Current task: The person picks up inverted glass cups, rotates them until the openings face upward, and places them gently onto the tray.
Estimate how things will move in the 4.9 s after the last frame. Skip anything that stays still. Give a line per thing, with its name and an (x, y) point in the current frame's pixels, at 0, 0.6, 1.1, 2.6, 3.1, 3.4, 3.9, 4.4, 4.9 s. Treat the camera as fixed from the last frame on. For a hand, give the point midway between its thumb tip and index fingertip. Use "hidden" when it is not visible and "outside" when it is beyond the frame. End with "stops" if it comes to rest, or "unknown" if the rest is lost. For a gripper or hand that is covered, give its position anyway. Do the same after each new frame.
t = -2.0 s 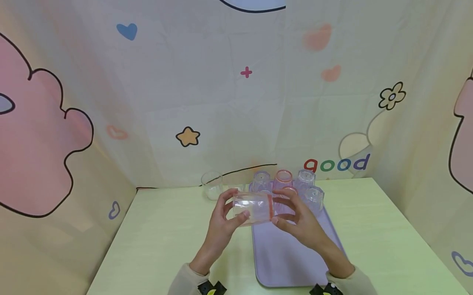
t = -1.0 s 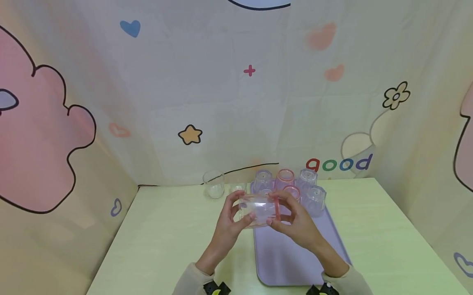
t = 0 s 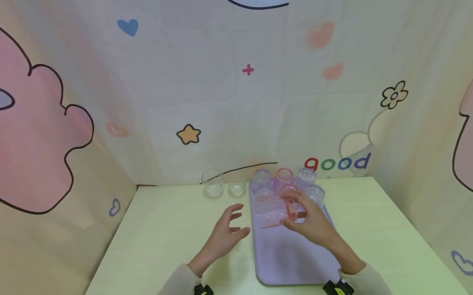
pink glass cup: (275, 211) (281, 212) (280, 217) (268, 224) stops
left hand: (248, 212) (252, 221) (256, 228) stops
right hand: (280, 204) (280, 206) (277, 210) (266, 212) (262, 213) (262, 211) (271, 204) (288, 202) (305, 206)

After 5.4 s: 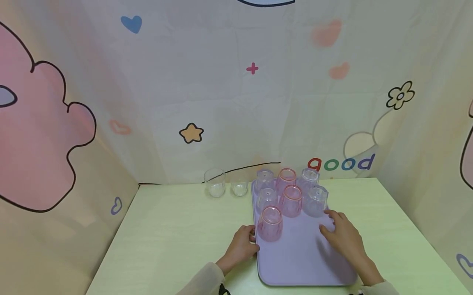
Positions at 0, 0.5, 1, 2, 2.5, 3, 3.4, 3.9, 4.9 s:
left hand: (257, 232) (257, 232) (257, 232) (257, 231) (251, 222) (239, 206) (229, 193) (222, 177) (223, 174)
right hand: (319, 213) (328, 218) (335, 222) stops

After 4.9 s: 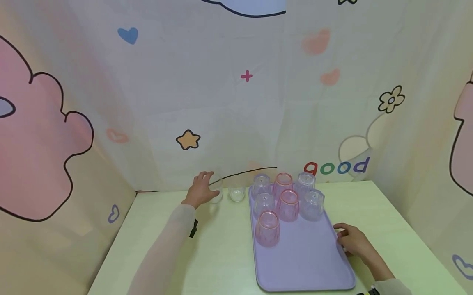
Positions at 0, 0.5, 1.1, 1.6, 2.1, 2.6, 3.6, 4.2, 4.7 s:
clear glass cup: (214, 189) (214, 190) (214, 190) (214, 190) (212, 189) (212, 190) (218, 193) (228, 198) (236, 201)
left hand: (220, 179) (223, 181) (225, 181) (224, 183) (222, 182) (219, 182) (220, 183) (227, 190) (234, 192)

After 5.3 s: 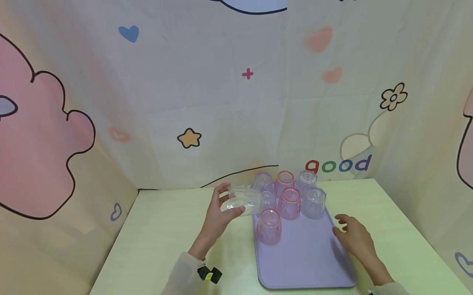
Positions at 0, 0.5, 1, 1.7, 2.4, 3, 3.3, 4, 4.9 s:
clear glass cup: (243, 202) (249, 202) (255, 203) (263, 208) (266, 213) (276, 211) (282, 210) (299, 208) (308, 218)
left hand: (240, 192) (243, 193) (248, 195) (256, 200) (258, 203) (251, 201) (251, 206) (255, 226) (257, 235)
right hand: (330, 217) (311, 205) (287, 202) (274, 204) (273, 207) (281, 204) (287, 202) (299, 201) (306, 209)

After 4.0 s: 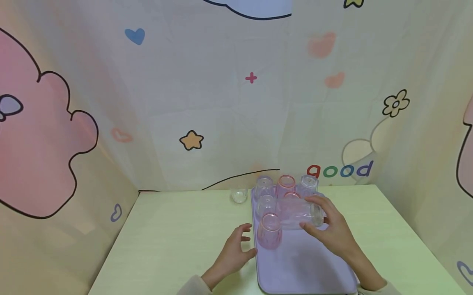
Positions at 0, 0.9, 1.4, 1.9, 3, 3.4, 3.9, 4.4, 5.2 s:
clear glass cup: (300, 213) (309, 223) (305, 229) (299, 230) stops
left hand: (255, 230) (257, 239) stops
right hand: (301, 206) (307, 214) (302, 218) (295, 219) (289, 217) (294, 214) (314, 217) (329, 225) (335, 233)

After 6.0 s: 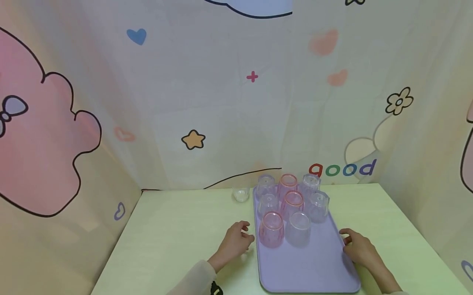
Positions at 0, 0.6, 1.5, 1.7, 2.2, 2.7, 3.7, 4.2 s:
left hand: (253, 225) (247, 194) (246, 183) (246, 182) (250, 184) (249, 185) stops

